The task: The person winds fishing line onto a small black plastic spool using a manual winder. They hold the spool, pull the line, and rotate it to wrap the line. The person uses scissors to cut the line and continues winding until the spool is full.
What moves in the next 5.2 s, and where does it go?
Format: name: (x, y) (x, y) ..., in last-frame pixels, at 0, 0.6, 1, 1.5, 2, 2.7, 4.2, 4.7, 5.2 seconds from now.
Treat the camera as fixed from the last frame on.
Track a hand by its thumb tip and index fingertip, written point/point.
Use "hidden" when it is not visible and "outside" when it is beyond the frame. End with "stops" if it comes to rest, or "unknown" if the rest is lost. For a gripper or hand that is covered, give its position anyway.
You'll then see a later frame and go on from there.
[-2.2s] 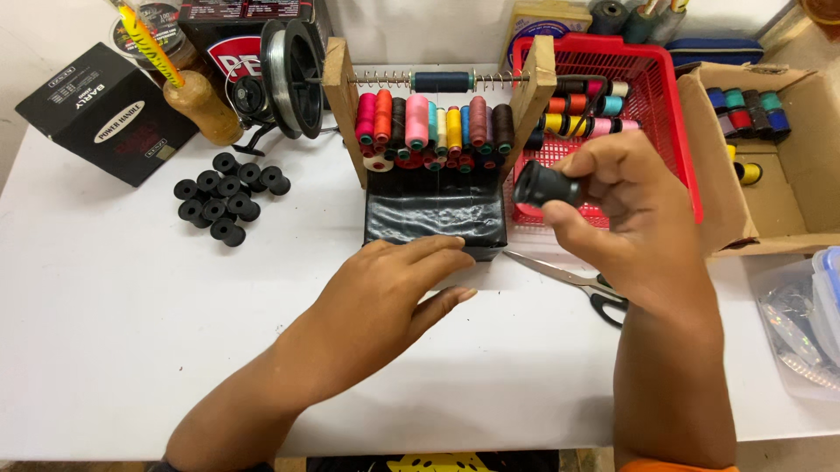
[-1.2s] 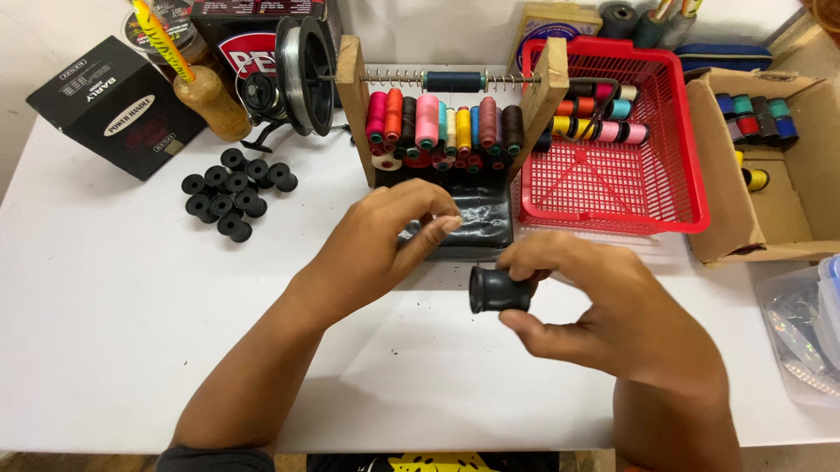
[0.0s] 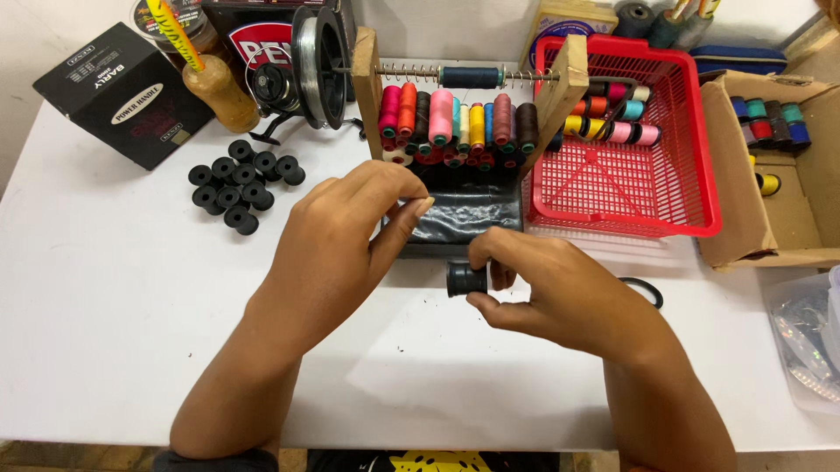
small black plastic spool: (467, 279) (606, 228) (540, 184) (460, 273) (536, 311) (526, 195) (554, 182) (464, 274) (577, 318)
left hand: (422, 204)/(417, 202) (489, 259)/(489, 243) (467, 319)/(457, 305) (409, 197)/(408, 194) (459, 206)/(449, 214) (455, 315)/(448, 308) (483, 298)/(486, 264) (431, 222)/(423, 219) (464, 232)/(474, 220)
right hand: (473, 303)/(484, 274) (611, 262)/(655, 215) (542, 202)/(557, 179) (465, 295)/(473, 267) (543, 344)/(563, 299) (527, 214)/(536, 189) (552, 201)/(570, 172) (467, 298)/(479, 270) (592, 363)/(616, 304)

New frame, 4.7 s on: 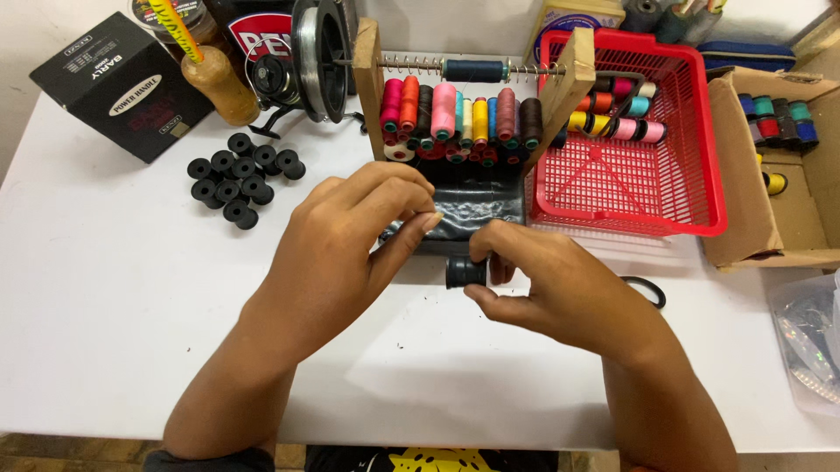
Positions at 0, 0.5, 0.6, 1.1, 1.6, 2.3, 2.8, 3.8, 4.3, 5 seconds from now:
small black plastic spool: (466, 271) (582, 319) (632, 273) (550, 183) (461, 284) (654, 254) (525, 188) (549, 280) (570, 193) (556, 153)
left hand: (433, 218)/(425, 216) (468, 229)/(477, 217) (477, 268)/(480, 205) (456, 346)/(452, 328) (399, 203)/(391, 206) (488, 277)/(486, 263) (452, 335)/(442, 316) (460, 212)/(448, 216) (472, 268)/(480, 233) (468, 291)/(459, 276)
right hand: (469, 296)/(481, 268) (596, 365)/(622, 305) (645, 317)/(695, 260) (552, 204)/(568, 176) (468, 308)/(478, 278) (668, 292)/(719, 244) (526, 206)/(539, 185) (556, 317)/(585, 279) (583, 213)/(607, 178) (567, 165)/(581, 147)

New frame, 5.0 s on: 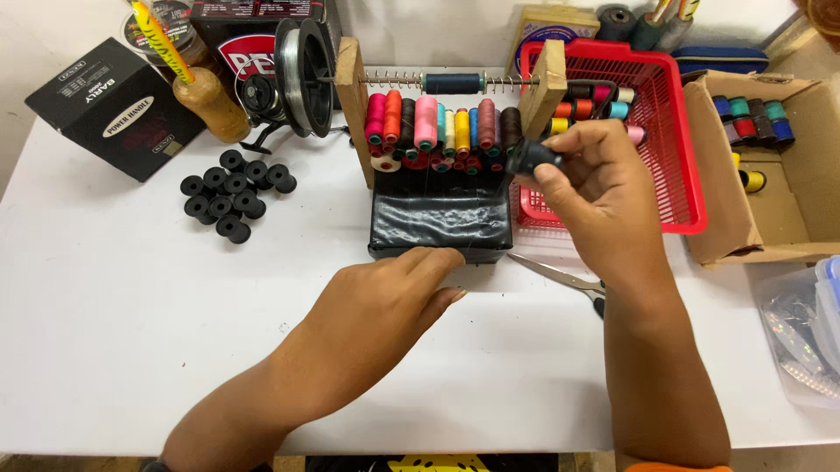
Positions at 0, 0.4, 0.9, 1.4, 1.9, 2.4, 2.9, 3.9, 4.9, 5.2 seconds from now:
small black plastic spool: (533, 159) (450, 246) (485, 333) (586, 180) (460, 231) (458, 323) (573, 203) (452, 331) (461, 227) (437, 289)
left hand: (454, 294)/(444, 280) (399, 227)/(400, 226) (418, 200)/(411, 208) (456, 332)/(449, 278) (396, 276)/(391, 274) (397, 191)/(393, 190) (458, 319)/(462, 252) (395, 193)/(392, 197) (413, 288)/(405, 283) (387, 191)/(382, 195)
right hand: (544, 170)/(556, 152) (458, 264)/(462, 245) (499, 356)/(505, 324) (593, 199)/(627, 167) (464, 250)/(471, 229) (465, 345)/(474, 321) (579, 228)/(618, 196) (459, 356)/(467, 333) (464, 248)/(474, 228) (443, 311)/(450, 285)

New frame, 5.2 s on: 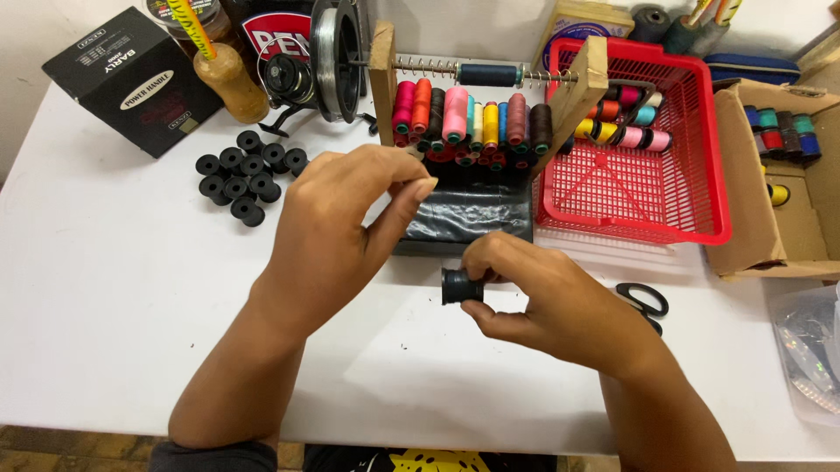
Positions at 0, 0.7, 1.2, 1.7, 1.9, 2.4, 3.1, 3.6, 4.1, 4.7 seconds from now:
small black plastic spool: (462, 286) (570, 194) (460, 254) (513, 305) (604, 260) (512, 204) (520, 321) (549, 188) (456, 266) (606, 258)
left hand: (426, 184)/(419, 186) (475, 309)/(481, 258) (435, 228)/(428, 232) (460, 198)/(452, 210) (480, 237)/(489, 211) (465, 300)/(455, 293) (462, 200)/(454, 209) (477, 340)/(472, 296) (417, 212)/(403, 217) (477, 236)/(465, 240)
right hand: (467, 309)/(477, 283) (574, 221)/(608, 190) (465, 277)/(474, 253) (520, 331)/(537, 306) (613, 298)/(660, 259) (512, 225)/(526, 202) (532, 348)/(552, 321) (552, 210)/(576, 184) (462, 286)/(472, 265) (617, 295)/(657, 255)

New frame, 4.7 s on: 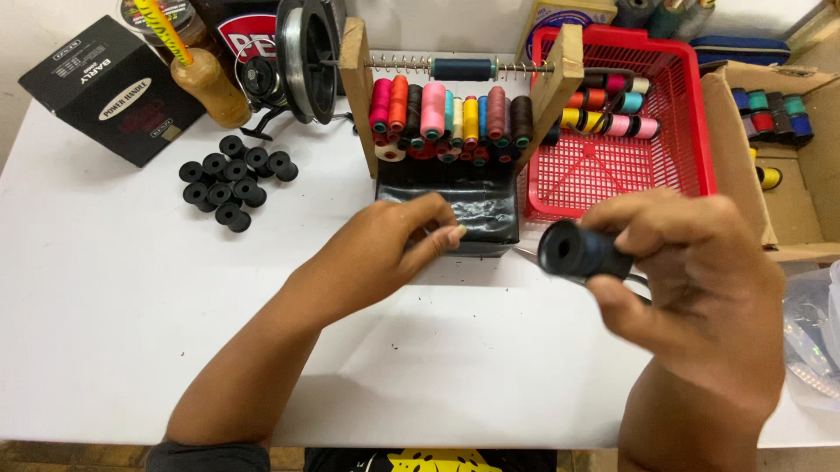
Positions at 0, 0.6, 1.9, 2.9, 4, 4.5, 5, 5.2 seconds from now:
small black plastic spool: (583, 252) (487, 200) (508, 186) (557, 242) (472, 321) (557, 181) (451, 270) (455, 302)
left hand: (457, 233)/(447, 238) (431, 296)/(422, 291) (446, 320)/(442, 300) (440, 264)/(430, 280) (425, 191)/(422, 200) (458, 302)/(462, 273) (397, 215)/(393, 215) (405, 190)/(404, 191)
right hand: (595, 289)/(633, 247) (489, 221)/(501, 198) (508, 209)/(530, 184) (559, 274)/(606, 243) (474, 342)/(493, 326) (556, 206)/(590, 179) (457, 290)/(469, 271) (463, 326)/(474, 305)

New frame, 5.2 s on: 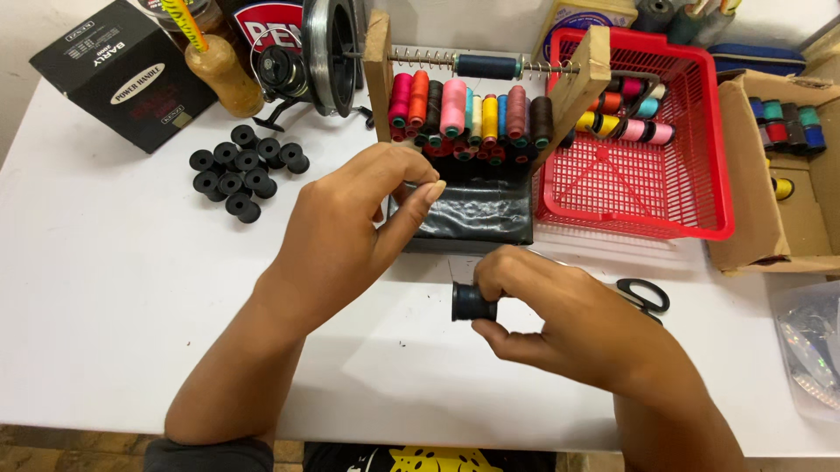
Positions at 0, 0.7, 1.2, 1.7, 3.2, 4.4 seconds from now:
small black plastic spool: (474, 302) (554, 189) (465, 281) (582, 279) (600, 280) (500, 314)
left hand: (434, 187)/(431, 187) (467, 323)/(468, 299) (436, 208)/(426, 213) (455, 227)/(466, 240) (450, 215)/(456, 226) (447, 186)/(445, 192)
right hand: (481, 326)/(495, 305) (553, 217)/(585, 189) (469, 304)/(483, 283) (597, 317)/(634, 278) (618, 318)/(654, 277) (506, 338)/(521, 312)

